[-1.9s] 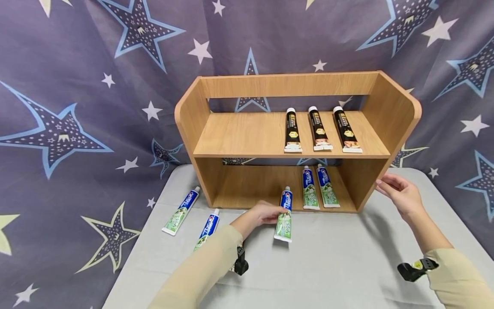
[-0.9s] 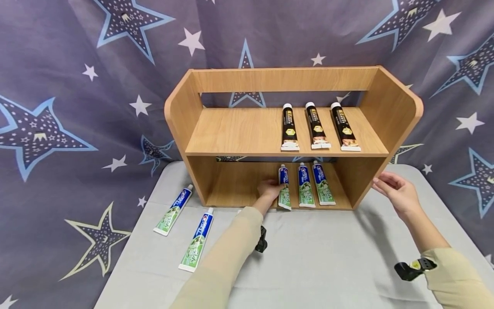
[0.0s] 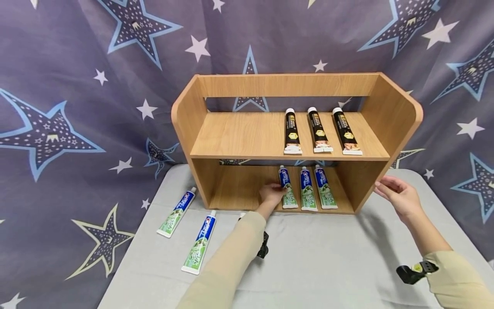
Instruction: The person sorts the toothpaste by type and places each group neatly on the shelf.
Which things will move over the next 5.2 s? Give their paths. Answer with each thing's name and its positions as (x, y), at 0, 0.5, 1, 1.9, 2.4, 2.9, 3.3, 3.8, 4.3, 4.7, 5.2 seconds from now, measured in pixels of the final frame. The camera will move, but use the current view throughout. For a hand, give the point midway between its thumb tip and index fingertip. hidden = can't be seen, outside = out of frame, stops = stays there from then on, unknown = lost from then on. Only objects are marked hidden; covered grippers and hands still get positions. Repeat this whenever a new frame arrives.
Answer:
black toothpaste tube: hidden (239, 262) (239, 262) (239, 262) (239, 262) (243, 258) (245, 261) (253, 264) (265, 267) (276, 266) (279, 256)
left hand: (282, 188) (273, 193) (264, 203) (237, 219) (233, 232) (233, 240) (234, 241) (238, 242) (247, 241) (254, 236) (256, 224)

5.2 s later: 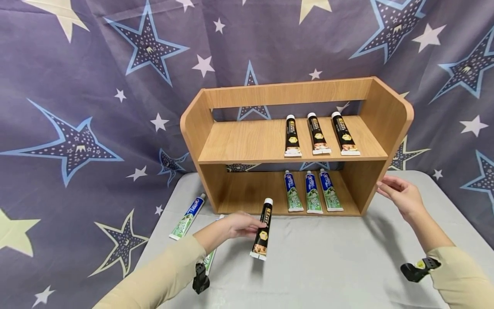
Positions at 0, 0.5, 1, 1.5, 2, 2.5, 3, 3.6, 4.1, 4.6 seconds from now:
black toothpaste tube: (263, 229) (263, 219) (257, 207) (247, 199) (245, 196) (246, 190) (252, 178) (261, 156) (265, 140) (267, 135)
left hand: (261, 225) (260, 214) (254, 203) (244, 196) (240, 192) (242, 186) (248, 174) (256, 151) (261, 136) (264, 133)

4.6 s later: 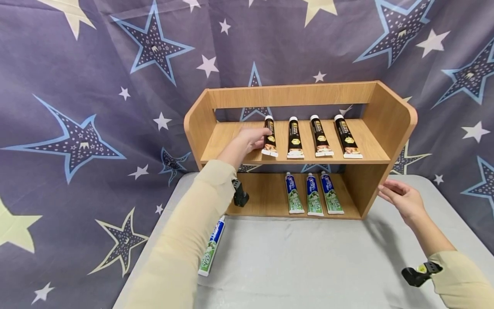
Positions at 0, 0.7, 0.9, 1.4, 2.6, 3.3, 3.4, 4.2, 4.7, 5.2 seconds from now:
left hand: (266, 134) (260, 136) (262, 135) (264, 136) (248, 142) (232, 176) (230, 181) (217, 213) (210, 228) (207, 238)

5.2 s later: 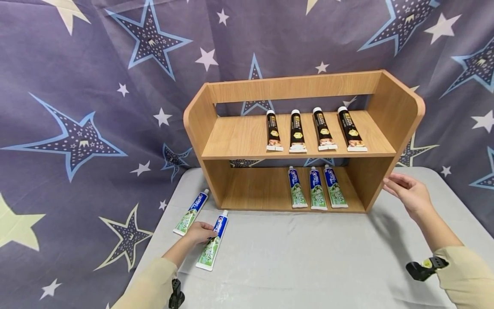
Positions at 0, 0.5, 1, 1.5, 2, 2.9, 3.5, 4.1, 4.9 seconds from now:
blue and green toothpaste tube: (213, 241) (214, 241) (217, 242) (219, 241) (220, 243) (235, 241) (247, 235) (255, 222) (264, 204)
left hand: (210, 233) (210, 234) (213, 234) (215, 235) (215, 238) (230, 236) (243, 230) (250, 218) (260, 201)

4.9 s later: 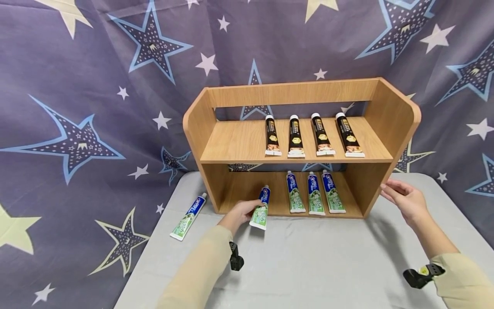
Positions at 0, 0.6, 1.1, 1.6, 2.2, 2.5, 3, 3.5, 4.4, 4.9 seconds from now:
blue and green toothpaste tube: (262, 208) (266, 199) (271, 192) stops
left hand: (258, 205) (261, 198) (266, 192) (270, 191) (267, 189) (266, 190) (263, 195) (256, 203) (234, 218) (213, 218)

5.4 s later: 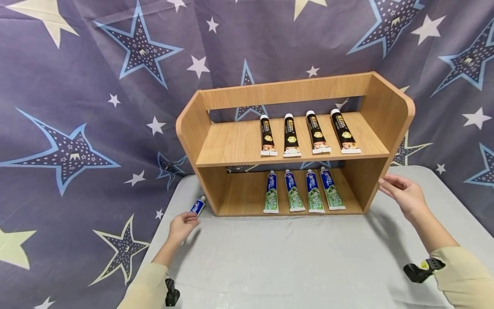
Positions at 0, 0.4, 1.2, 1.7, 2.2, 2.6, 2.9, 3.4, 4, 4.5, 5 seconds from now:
blue and green toothpaste tube: (190, 218) (192, 219) (191, 220) (190, 221) (192, 222) (191, 222) (195, 225) (202, 231) (208, 240) (217, 243) (225, 239)
left hand: (194, 217) (187, 216) (185, 217) (187, 218) (188, 218) (188, 219) (188, 223) (196, 228) (204, 236) (212, 239) (220, 236)

